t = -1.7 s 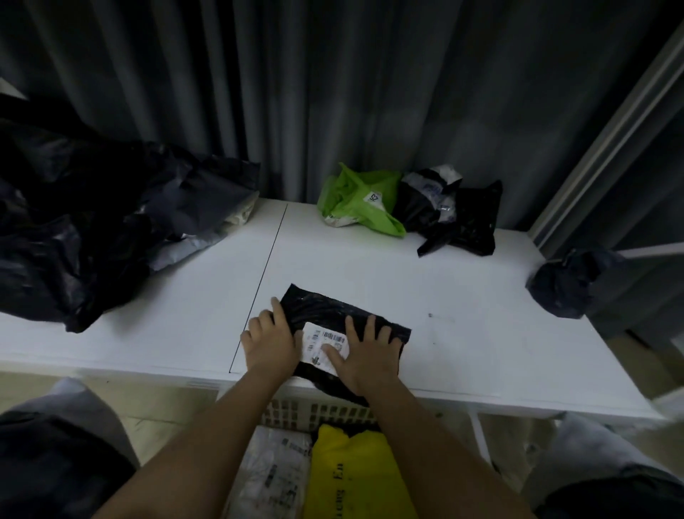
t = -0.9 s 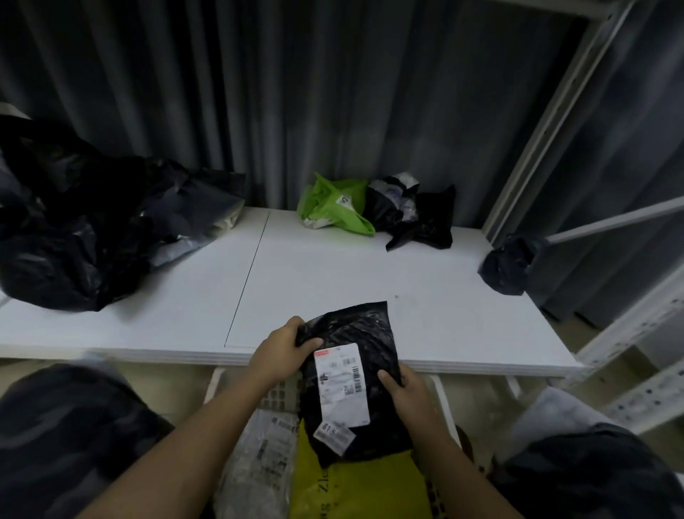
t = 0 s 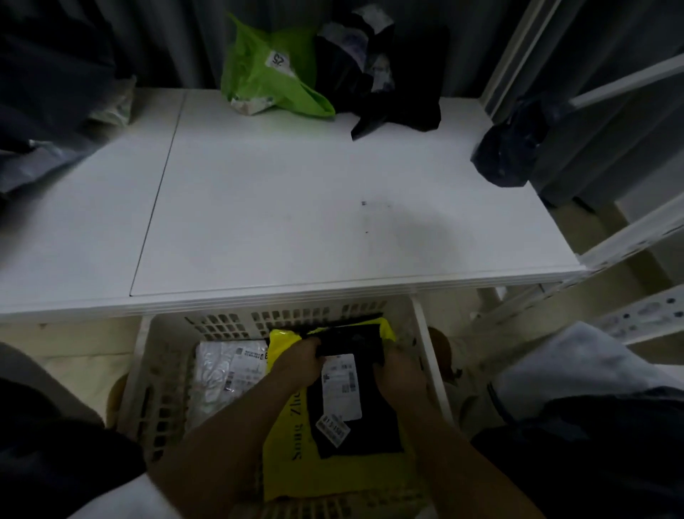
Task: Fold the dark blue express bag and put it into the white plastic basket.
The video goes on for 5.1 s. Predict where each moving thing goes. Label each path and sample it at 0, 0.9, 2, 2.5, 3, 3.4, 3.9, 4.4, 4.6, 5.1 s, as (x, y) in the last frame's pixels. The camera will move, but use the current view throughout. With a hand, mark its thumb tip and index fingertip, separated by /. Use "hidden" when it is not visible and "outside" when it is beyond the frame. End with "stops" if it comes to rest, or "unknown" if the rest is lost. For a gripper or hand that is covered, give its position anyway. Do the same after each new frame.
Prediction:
small black express bag with white labels: (351, 391) (342, 352) stops
dark blue express bag: (513, 144) (523, 120) (322, 138) (228, 172) (241, 184) (250, 189) (256, 173) (258, 181) (252, 180) (263, 198)
left hand: (322, 355)/(323, 342) (431, 128)/(432, 126) (291, 96)/(282, 109) (192, 174)/(180, 140) (241, 197)/(197, 167) (253, 240)/(198, 179) (213, 205)/(227, 193) (188, 207)/(219, 181) (192, 206)/(222, 179) (185, 207)/(225, 181)
right hand: (375, 359)/(381, 343) (496, 134)/(536, 92) (364, 119)/(374, 101) (237, 155)/(243, 118) (270, 162)/(270, 170) (284, 171)/(281, 174) (273, 163)/(292, 165) (307, 166)/(307, 160) (262, 180)/(262, 163) (297, 229)/(299, 199)

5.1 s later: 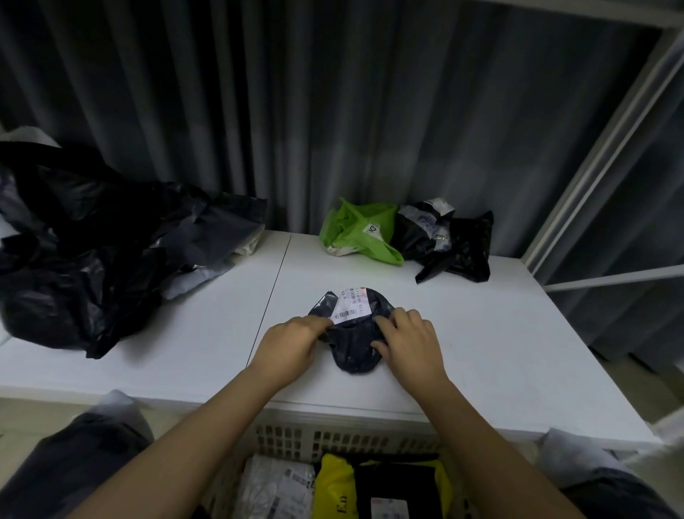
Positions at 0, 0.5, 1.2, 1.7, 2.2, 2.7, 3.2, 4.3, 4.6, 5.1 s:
dark blue express bag: (353, 329) (365, 338) (369, 351) (369, 352) (370, 341) (367, 355) (365, 353) (372, 358) (365, 356) (365, 358)
left hand: (305, 332)/(335, 315) (283, 365)/(316, 345) (322, 320)/(329, 312) (342, 315)/(341, 314) (333, 294)/(317, 277) (357, 336)/(346, 315) (356, 342)/(352, 317) (364, 356)/(358, 323) (360, 352)/(357, 322) (352, 349)/(348, 319)
right hand: (379, 359)/(385, 335) (424, 376)/(410, 357) (410, 299)/(408, 304) (387, 330)/(385, 336) (427, 302)/(428, 300) (378, 332)/(378, 320) (365, 340)/(365, 319) (424, 326)/(430, 313) (369, 331)/(372, 308) (362, 355)/(375, 326)

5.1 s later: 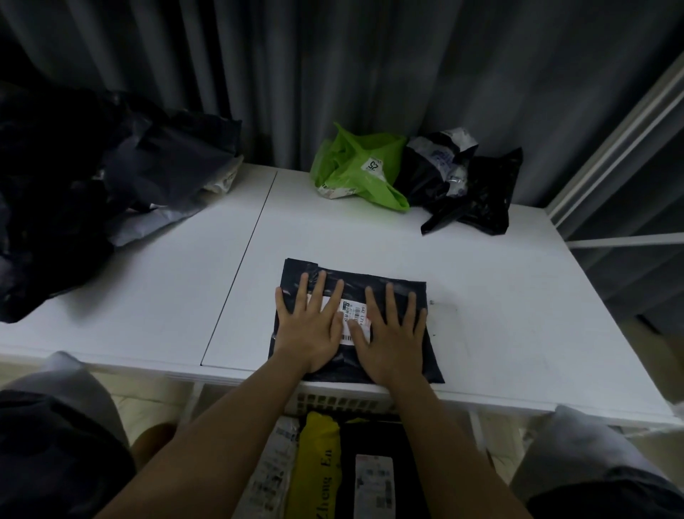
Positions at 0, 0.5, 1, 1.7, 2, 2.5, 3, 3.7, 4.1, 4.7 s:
dark blue express bag: (356, 323) (356, 322) (355, 322) (356, 323) (354, 323) (353, 323) (352, 322) (361, 297) (351, 311) (356, 319)
left hand: (340, 314)/(339, 276) (364, 307)/(366, 276) (362, 310)/(364, 275) (361, 308)/(362, 275) (361, 309)/(363, 276) (361, 308)/(363, 277) (361, 307)/(359, 275) (365, 203)/(361, 214) (322, 230)/(305, 217) (350, 276)/(352, 247)
right hand: (352, 322)/(370, 285) (365, 318)/(373, 285) (363, 308)/(371, 280) (366, 312)/(372, 279) (363, 311)/(370, 280) (363, 310)/(369, 281) (409, 320)/(434, 301) (433, 256)/(428, 221) (408, 240)/(418, 211) (355, 280)/(367, 251)

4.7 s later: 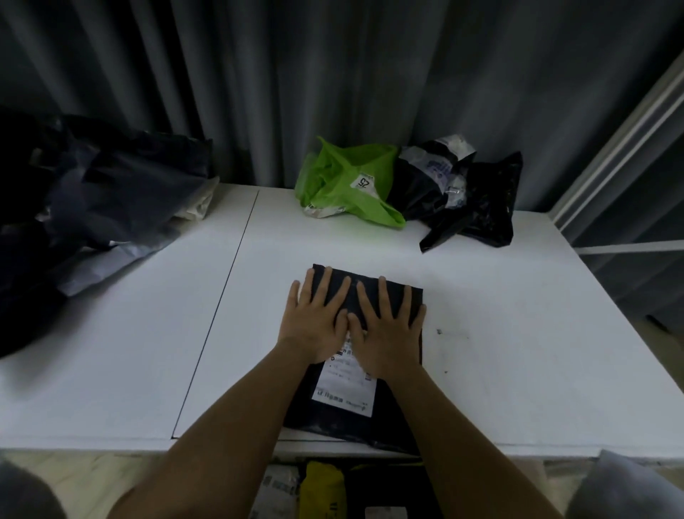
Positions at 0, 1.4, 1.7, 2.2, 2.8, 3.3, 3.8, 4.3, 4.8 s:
dark blue express bag: (356, 358) (349, 347) (354, 344) (353, 345) (351, 351) (350, 349) (346, 362) (344, 429) (367, 491)
left hand: (346, 309)/(345, 274) (346, 366)/(350, 318) (346, 358)/(347, 314) (345, 361)/(348, 319) (353, 321)/(359, 283) (354, 323)/(360, 285) (311, 337)/(277, 319) (315, 427)/(325, 428) (330, 470)/(327, 458)
right hand: (351, 315)/(362, 278) (349, 371)/(364, 326) (358, 339)/(365, 298) (353, 331)/(358, 295) (354, 330)/(360, 293) (355, 331)/(361, 295) (353, 353)/(370, 317) (394, 446)/(437, 362) outside

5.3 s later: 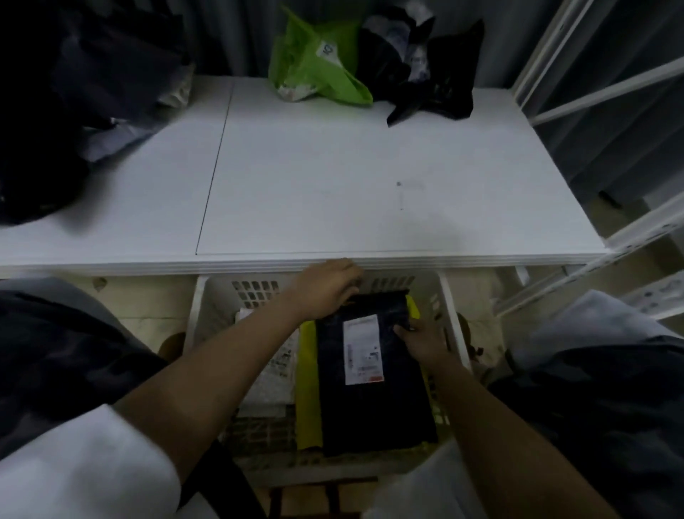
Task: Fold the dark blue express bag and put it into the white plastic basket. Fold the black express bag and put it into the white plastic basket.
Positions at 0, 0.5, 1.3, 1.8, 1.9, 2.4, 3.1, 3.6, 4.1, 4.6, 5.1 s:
dark blue express bag: (371, 375) (383, 377) (370, 314) stops
large black express bag: (32, 166) (32, 166) (32, 166) (11, 155) (13, 153) (109, 156) (285, 102) (342, 67) (316, 83) (321, 121) (322, 147)
left hand: (357, 285)/(363, 272) (364, 299)/(371, 299) (162, 173)/(175, 164) (26, 197)/outside outside outside (71, 5)/outside (256, 98)/(185, 37) (156, 17)/(182, 29) (149, 96)/(149, 38) (318, 11)/outside
right hand: (386, 326)/(390, 328) (400, 330)/(401, 326) (212, 181)/(226, 191) (49, 163)/(71, 174) (56, 166)/(70, 172) (74, 102)/(117, 31) outside outside (303, 105)/(314, 21) (372, 32)/(366, 34) outside

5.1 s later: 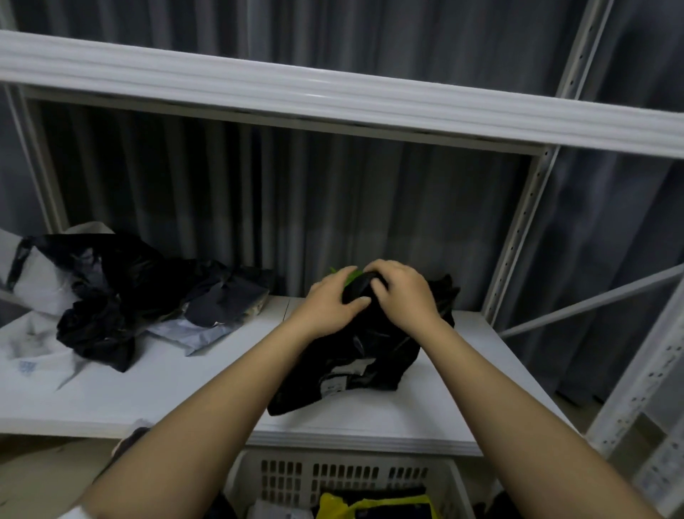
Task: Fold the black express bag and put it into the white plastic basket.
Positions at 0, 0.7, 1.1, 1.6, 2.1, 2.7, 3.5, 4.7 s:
large black express bag: (353, 348) (341, 338) (361, 360) (359, 371) (361, 373) (358, 371) (360, 383) (358, 382)
left hand: (364, 298)/(356, 267) (303, 249)/(299, 247) (324, 332)/(312, 323) (343, 368)/(330, 348) (353, 364)/(338, 342) (358, 370)/(348, 346) (356, 380)/(344, 359) (352, 365)/(339, 344)
right hand: (374, 276)/(365, 269) (400, 292)/(397, 307) (429, 361)/(423, 375) (375, 360)/(383, 343) (364, 370)/(375, 347) (362, 370)/(367, 351) (361, 375)/(366, 356) (350, 368)/(360, 348)

